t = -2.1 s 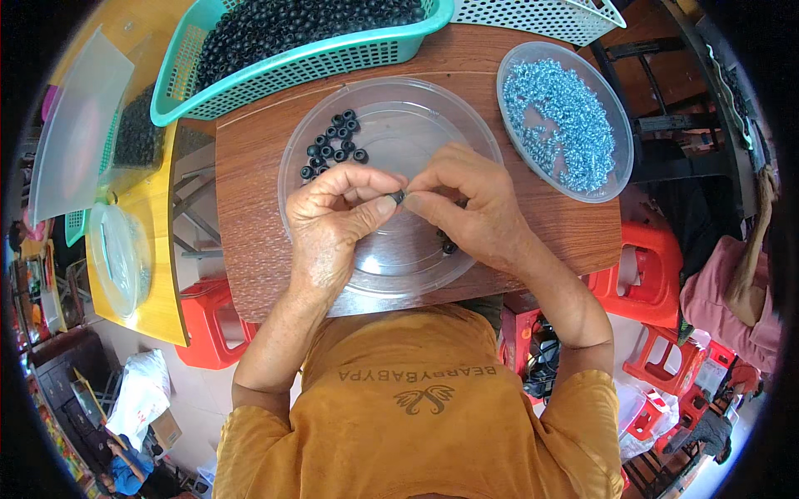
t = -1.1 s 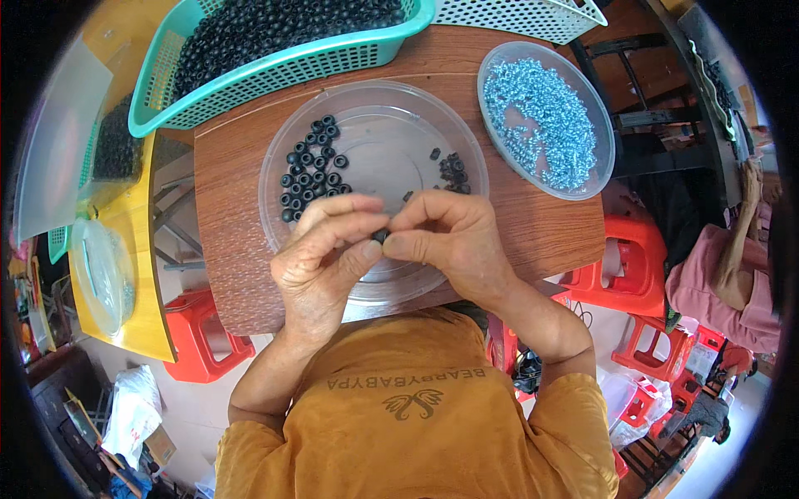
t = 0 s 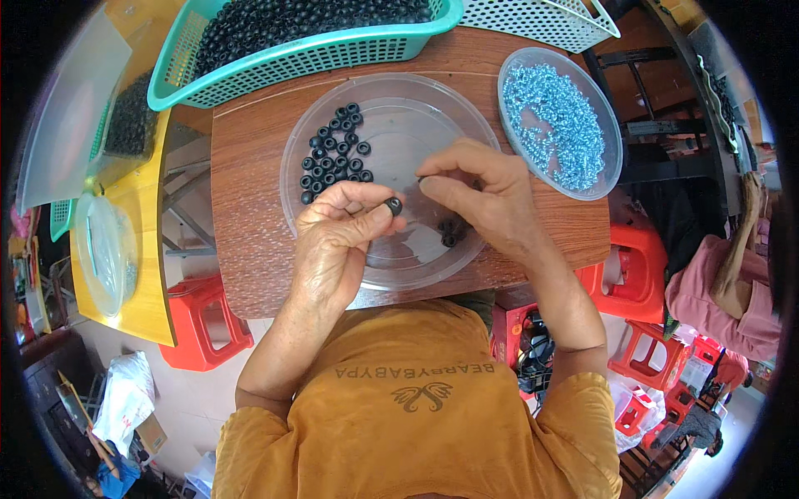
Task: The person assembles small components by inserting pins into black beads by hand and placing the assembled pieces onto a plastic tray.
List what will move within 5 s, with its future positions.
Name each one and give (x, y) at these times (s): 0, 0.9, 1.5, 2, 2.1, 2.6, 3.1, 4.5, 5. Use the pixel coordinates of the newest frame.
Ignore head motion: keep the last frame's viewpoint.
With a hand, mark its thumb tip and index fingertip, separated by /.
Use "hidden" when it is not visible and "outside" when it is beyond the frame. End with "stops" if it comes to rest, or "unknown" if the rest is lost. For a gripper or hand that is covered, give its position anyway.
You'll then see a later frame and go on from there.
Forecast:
black round bead: (393, 206) (406, 202) (412, 201) (418, 203) (416, 202) (424, 198) hidden hidden hidden
small black plug: (421, 180) (415, 195) hidden hidden hidden hidden hidden hidden hidden
left hand: (383, 210)/(381, 196) (398, 207)/(389, 188) (401, 203)/(391, 182) (404, 208)/(386, 182) (404, 206)/(387, 182) (407, 200)/(397, 180) (413, 175)/(415, 152) (443, 204)/(460, 186) (430, 193)/(428, 178)
right hand: (430, 192)/(427, 184) (421, 204)/(415, 192) (426, 212)/(424, 187) (423, 212)/(429, 184) (422, 212)/(428, 187) (430, 206)/(440, 180) outside (516, 159)/(519, 149) (471, 207)/(474, 193)

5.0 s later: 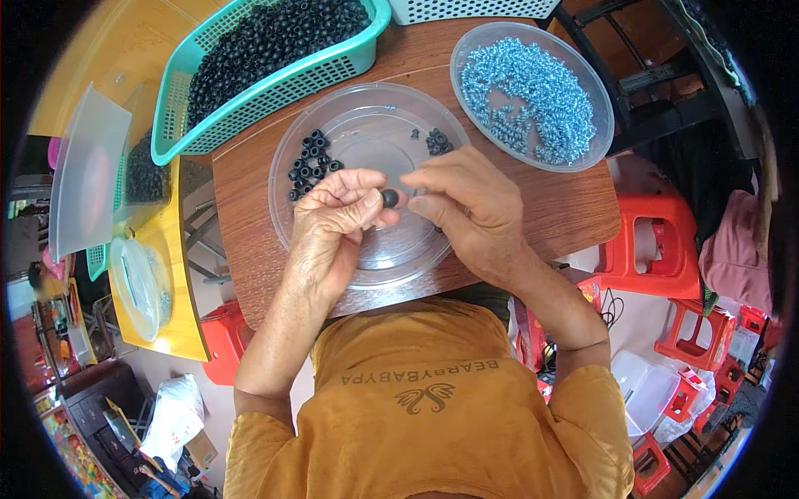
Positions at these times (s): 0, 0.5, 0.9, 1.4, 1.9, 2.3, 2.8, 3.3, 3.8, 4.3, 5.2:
black round bead: (390, 198) (385, 198) (381, 197) (362, 198) (359, 199) (356, 193) (359, 198) (366, 206) (359, 192) stops
left hand: (379, 196)/(379, 182) (374, 200)/(373, 190) (365, 197)/(367, 190) (349, 199)/(350, 194) (345, 199)/(347, 194) (339, 192)/(345, 188) (344, 198)/(349, 193) (356, 210)/(353, 198) (344, 194)/(343, 184) (349, 197)/(351, 187) unknown
right hand: (421, 202)/(417, 188) (403, 194)/(395, 188) (395, 192)/(392, 186) (398, 115)/(394, 110) (392, 124)/(393, 118) (366, 173)/(366, 167) (366, 198)/(363, 188) (375, 205)/(378, 195) (545, 454)/(549, 368) (479, 445)/(490, 392) (450, 196)/(445, 191)

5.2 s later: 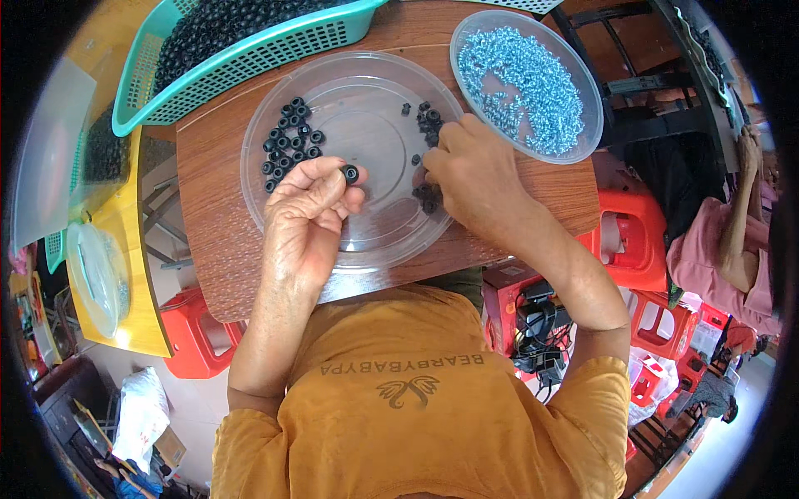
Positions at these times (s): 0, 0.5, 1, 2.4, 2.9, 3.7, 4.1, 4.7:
black round bead: (353, 171) (353, 173) (365, 178) (361, 179) (360, 168) (363, 165) (370, 165) (378, 173)
small black plug: hidden (403, 164) (377, 176) hidden hidden hidden hidden hidden
right hand: (439, 178)/(435, 173) (412, 178)/(415, 170) (379, 187)/(381, 164) (383, 173)/(381, 170) (377, 178)/(378, 162) (378, 181)/(373, 152) (376, 181)/(378, 147) (384, 185)/(383, 161)

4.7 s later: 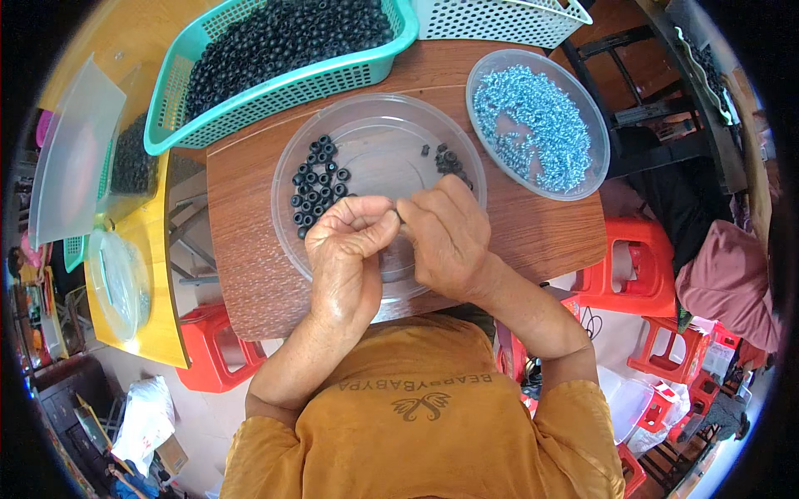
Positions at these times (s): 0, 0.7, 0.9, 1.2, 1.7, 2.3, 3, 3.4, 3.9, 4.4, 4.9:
left hand: (391, 217)/(380, 206) (428, 327)/(624, 338) (181, 423)/(419, 464) (387, 250)/(607, 271) (319, 230)/(401, 233) (387, 227)/(407, 232) (400, 228)/(416, 233) (379, 216)/(394, 217) (415, 200)/(418, 180) (455, 204)/(468, 179) (462, 186)/(478, 177)
right hand: (405, 226)/(404, 206) outside outside (534, 65)/(533, 49) (528, 149)/(525, 143) (517, 147)/(515, 143) (531, 145)/(525, 138) (518, 140)/(515, 139) (539, 158)/(544, 154) (541, 181)/(542, 170) (521, 197)/(522, 189)

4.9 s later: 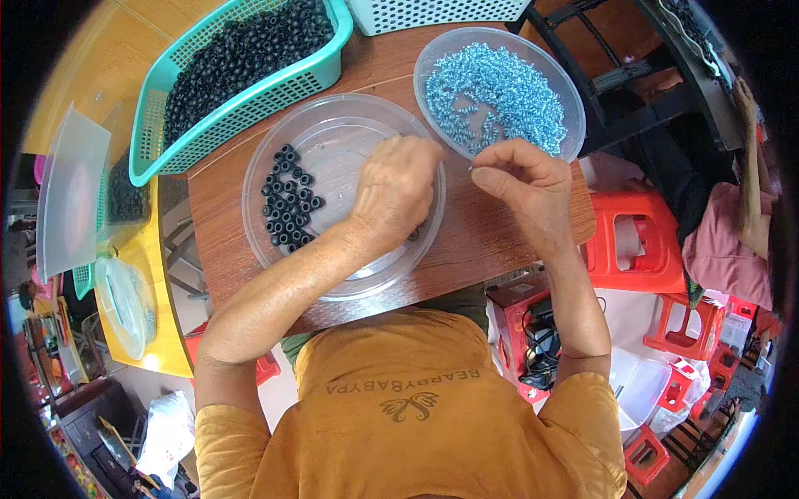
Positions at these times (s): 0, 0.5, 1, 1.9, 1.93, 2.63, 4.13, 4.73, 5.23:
black round bead: hidden (371, 205) (346, 207) (345, 221) (345, 221) (347, 220) (324, 221) (323, 215) (326, 213)
small blue pin: (471, 168) (389, 195) (352, 211) hidden hidden hidden hidden hidden hidden
left hand: (418, 173)/(432, 162) (353, 207)/(357, 193) (344, 217)/(339, 192) (348, 231)/(332, 191) (350, 231)/(333, 191) (353, 232)/(335, 195) (322, 231)/(315, 213) (320, 225)/(315, 208) (319, 220)/(316, 205)
right hand: (478, 176)/(478, 168) (401, 213)/(404, 199) (365, 218)/(363, 208) (361, 223)/(362, 212) (362, 223)/(363, 212) (360, 222)/(365, 204) (383, 155)/(384, 149) (376, 165)/(373, 157) (335, 222)/(333, 210)

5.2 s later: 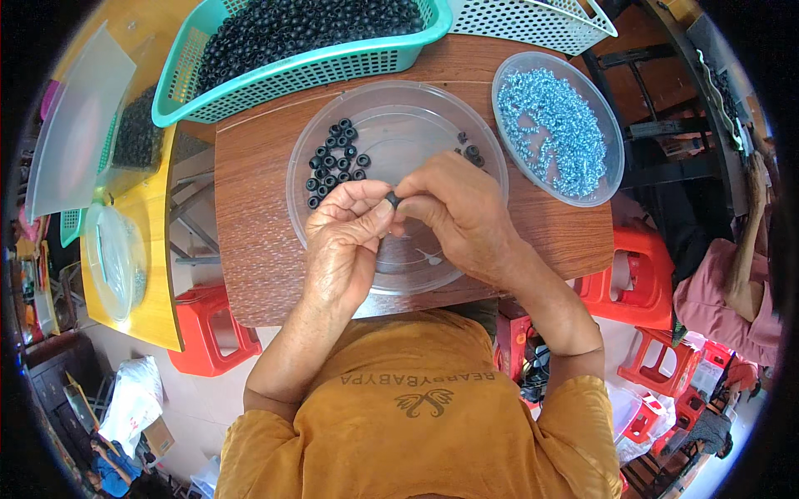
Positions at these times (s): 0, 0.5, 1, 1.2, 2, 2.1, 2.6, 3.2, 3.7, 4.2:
black round bead: (392, 200) (392, 197) (399, 200) (401, 203) (412, 200) (416, 203) (419, 211) (422, 216) (433, 215) hidden
left hand: (384, 205)/(382, 189) (384, 205)/(381, 187) (389, 207)/(387, 189) (395, 211)/(389, 193) (400, 207)/(398, 193) (400, 211)/(397, 197) (402, 215)/(402, 206) (404, 226)/(399, 215) (415, 222)/(414, 213) (405, 208)/(406, 194)
right hand: (408, 212)/(412, 200) (414, 211)/(412, 193) (416, 216)/(419, 199) (418, 217)/(422, 201) (432, 214)/(433, 195) (434, 215)/(435, 195) (438, 217)/(437, 197) (428, 224)/(437, 201) (431, 222)/(442, 201) outside

